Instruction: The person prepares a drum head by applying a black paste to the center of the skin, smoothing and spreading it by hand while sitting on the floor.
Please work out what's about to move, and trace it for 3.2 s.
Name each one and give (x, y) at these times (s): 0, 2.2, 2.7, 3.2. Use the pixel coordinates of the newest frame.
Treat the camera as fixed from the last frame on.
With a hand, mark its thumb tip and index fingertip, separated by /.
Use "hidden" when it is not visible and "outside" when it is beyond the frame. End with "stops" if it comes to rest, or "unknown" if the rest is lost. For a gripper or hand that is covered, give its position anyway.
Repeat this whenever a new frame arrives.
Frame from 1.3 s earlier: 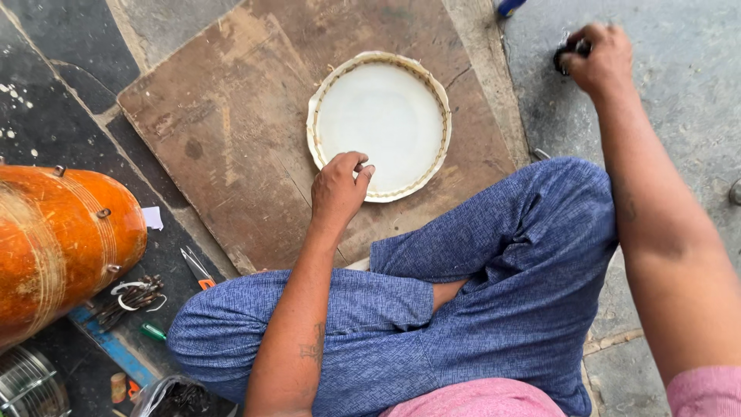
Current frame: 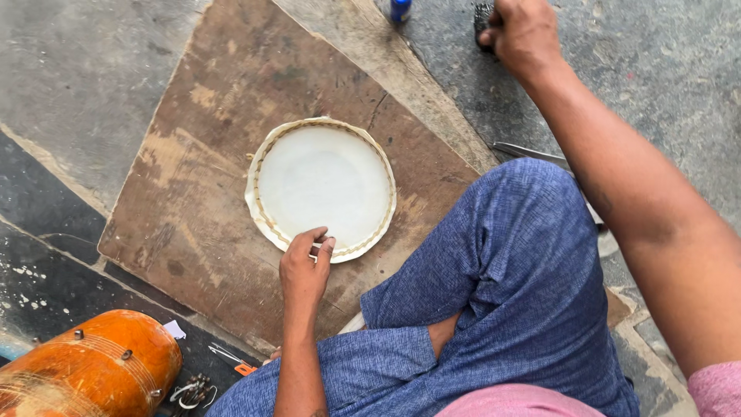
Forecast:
lump of black paste: (485, 25) (483, 31) (473, 40) (473, 42)
right hand: (488, 27)/(497, 22) (482, 15)/(481, 19) (472, 48)/(477, 33) (481, 23)/(480, 16)

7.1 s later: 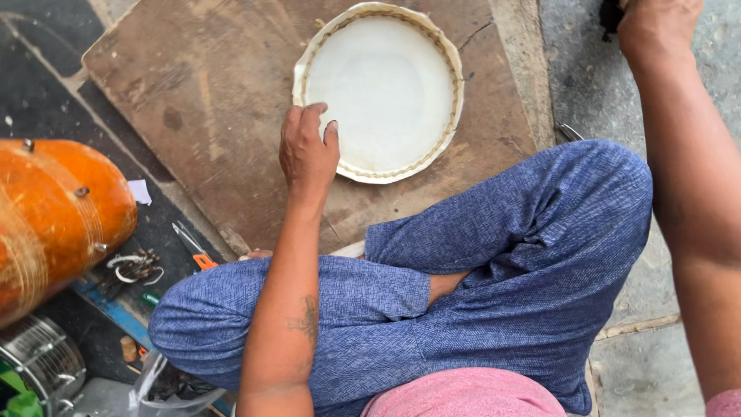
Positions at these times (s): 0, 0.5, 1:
left hand: (335, 126)/(324, 108) (322, 124)/(287, 84) (306, 115)/(294, 80)

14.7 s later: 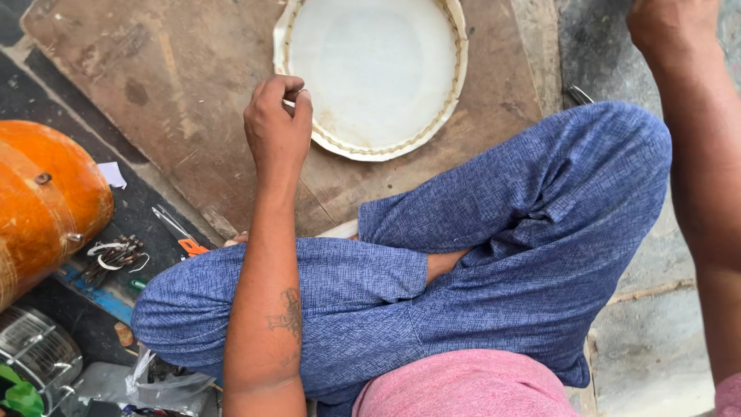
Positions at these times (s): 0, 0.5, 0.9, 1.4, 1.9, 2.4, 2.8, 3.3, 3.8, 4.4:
left hand: (301, 97)/(295, 88) (302, 96)/(296, 86) (312, 104)/(307, 92) (303, 115)/(296, 100) (287, 108)/(283, 99) (306, 101)/(303, 91) (307, 102)/(303, 90) (312, 101)/(309, 90) (316, 100)/(315, 88) (317, 93)/(315, 81)

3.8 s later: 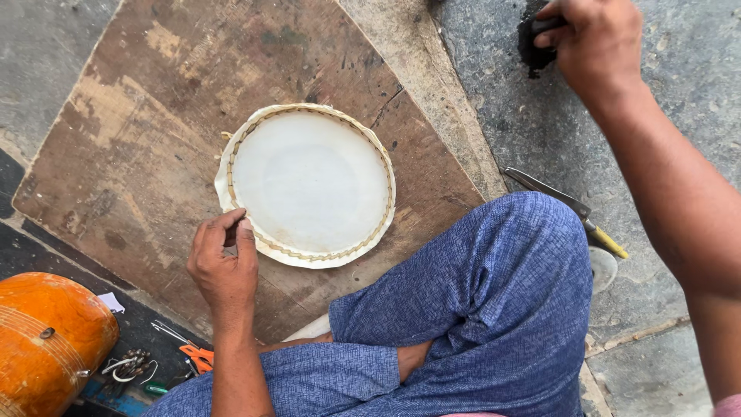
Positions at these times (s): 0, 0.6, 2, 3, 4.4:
lump of black paste: (542, 32) (547, 36) (296, 213) (304, 202) (327, 203)
round white drum head: (306, 185) (306, 185) (349, 168) (351, 163) (346, 178)
left hand: (244, 222)/(242, 211) (240, 220)/(237, 209) (262, 205)/(257, 197) (261, 200)/(268, 201) (266, 221)/(253, 207)
right hand: (550, 21)/(547, 17) (550, 45)/(560, 12) (302, 219)/(279, 189) (311, 190)/(289, 174) (333, 198)/(317, 177)

